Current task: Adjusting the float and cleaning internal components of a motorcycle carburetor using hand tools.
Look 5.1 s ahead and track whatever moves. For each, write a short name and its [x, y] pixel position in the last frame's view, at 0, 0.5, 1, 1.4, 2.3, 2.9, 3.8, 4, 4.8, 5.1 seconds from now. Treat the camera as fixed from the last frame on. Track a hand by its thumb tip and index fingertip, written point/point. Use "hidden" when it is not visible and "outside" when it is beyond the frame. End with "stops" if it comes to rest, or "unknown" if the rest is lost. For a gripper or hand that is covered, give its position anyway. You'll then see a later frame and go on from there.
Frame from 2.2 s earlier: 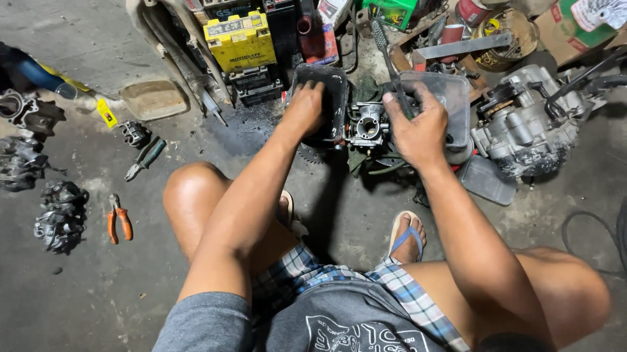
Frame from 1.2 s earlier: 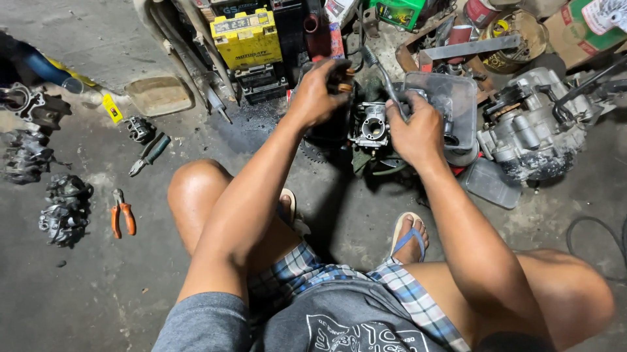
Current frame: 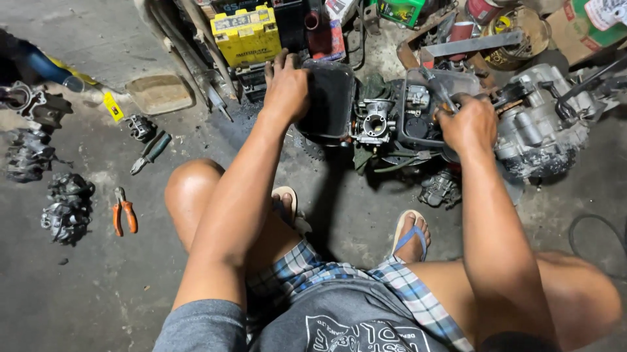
dark toothbrush: [441, 94] [444, 72] [416, 81] [369, 88] [373, 81] stops
small metal coil spring: hidden hidden [329, 87] [332, 69] [333, 61] [337, 58] [336, 54] [336, 53] [348, 61] [339, 54]
left hand: [296, 87]/[307, 82] [314, 92]/[309, 99] [326, 90]/[330, 77] [330, 66]/[339, 68] [334, 54]/[341, 56] [332, 50]/[344, 66] [331, 45]/[340, 60] [332, 49]/[342, 45] [354, 65]/[351, 52] [334, 49]/[340, 56]
right hand: [436, 114]/[461, 98] [434, 96]/[459, 79] [408, 97]/[416, 90] [378, 104]/[385, 91] [381, 102]/[390, 85] stops

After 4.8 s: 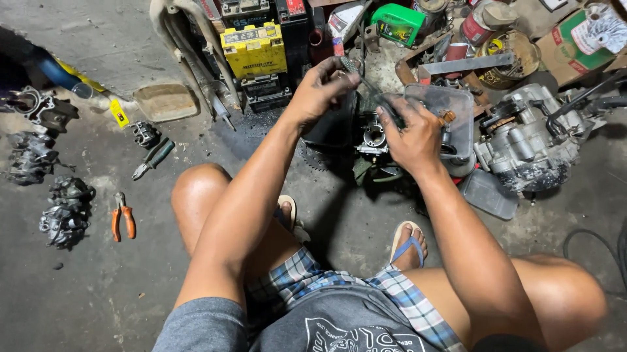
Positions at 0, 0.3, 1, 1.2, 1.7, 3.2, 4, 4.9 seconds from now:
small metal coil spring: [352, 74] [343, 68] [339, 66] [342, 67] [344, 61] [339, 54] stops
left hand: [358, 78]/[354, 66] [339, 63]/[345, 70] [334, 56]/[340, 79] [335, 66]/[347, 64] [343, 62]/[347, 49] [347, 68]/[336, 39] [343, 71]/[335, 38] [342, 60]/[345, 47]

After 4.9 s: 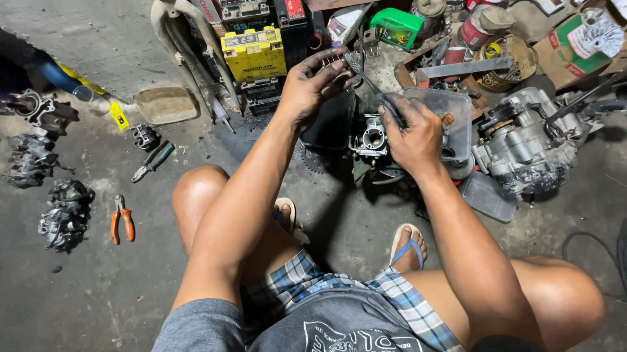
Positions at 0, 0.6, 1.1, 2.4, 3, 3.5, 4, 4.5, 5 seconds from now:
left hand: [341, 65]/[345, 52] [340, 62]/[340, 47] [338, 62]/[338, 39] [338, 64]/[342, 52] [341, 68]/[346, 52] [347, 71]/[333, 40] [344, 67]/[345, 51] [341, 66]/[340, 53] [339, 61]/[336, 42]

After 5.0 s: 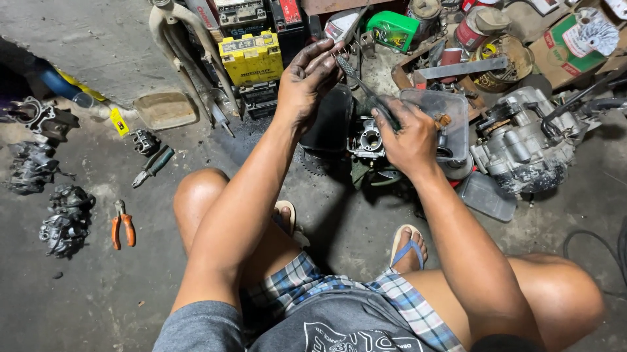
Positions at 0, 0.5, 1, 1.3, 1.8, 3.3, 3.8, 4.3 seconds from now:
left hand: [333, 63]/[330, 44] [332, 62]/[329, 42] [337, 65]/[339, 52] [338, 64]/[341, 52] [339, 66]/[339, 53] [338, 63]/[336, 48] stops

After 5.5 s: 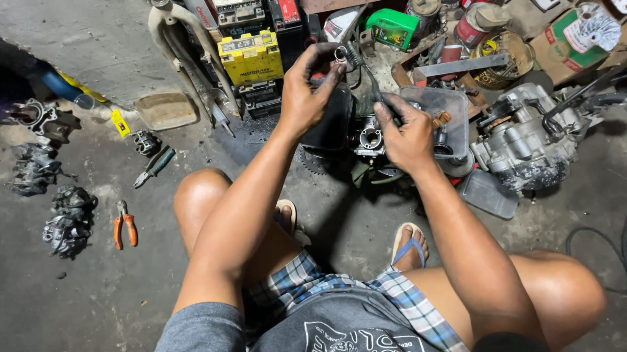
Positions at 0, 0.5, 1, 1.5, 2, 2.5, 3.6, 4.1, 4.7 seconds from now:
dark toothbrush: [375, 86] [373, 87] [355, 115] [352, 141] [370, 96] [365, 90] [358, 95] [358, 96] [408, 78]
small metal coil spring: [341, 55] [336, 55] [313, 59] [322, 70] [331, 79] [328, 75] [330, 63] [327, 61] [349, 63]
left hand: [340, 71]/[338, 49] [332, 67]/[342, 49] [318, 67]/[313, 56] [319, 118]/[319, 106] [326, 72]/[333, 82] [307, 43]/[340, 61] [296, 40]/[334, 37] [326, 52]/[327, 49] [354, 68]/[350, 63]
right hand: [376, 108]/[384, 94] [377, 106]/[379, 97] [362, 132]/[369, 117] [361, 158]/[365, 148] [380, 118]/[383, 106] [375, 113]/[383, 96] [364, 123]/[373, 105] [370, 121]/[378, 108] [387, 105]/[398, 104]

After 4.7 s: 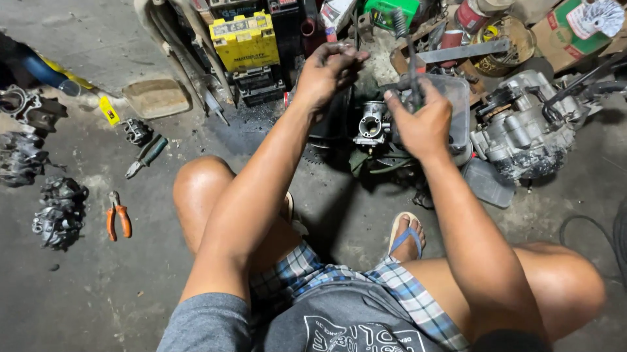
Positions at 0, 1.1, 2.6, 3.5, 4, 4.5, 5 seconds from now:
dark toothbrush: [411, 64] [460, 105] [415, 76] [384, 97] [367, 93] stops
small metal coil spring: [349, 48] [415, 78] hidden hidden hidden hidden hidden
left hand: [355, 53]/[350, 48] [426, 81]/[419, 73] [326, 101]/[335, 91] [315, 106]/[311, 101] [314, 113]/[314, 118] [317, 114]/[316, 115] [328, 125]/[326, 121]
right hand: [389, 93]/[400, 92] [452, 121]/[461, 119] [409, 108]/[419, 107] [378, 118]/[385, 112] [369, 117]/[376, 107] stops

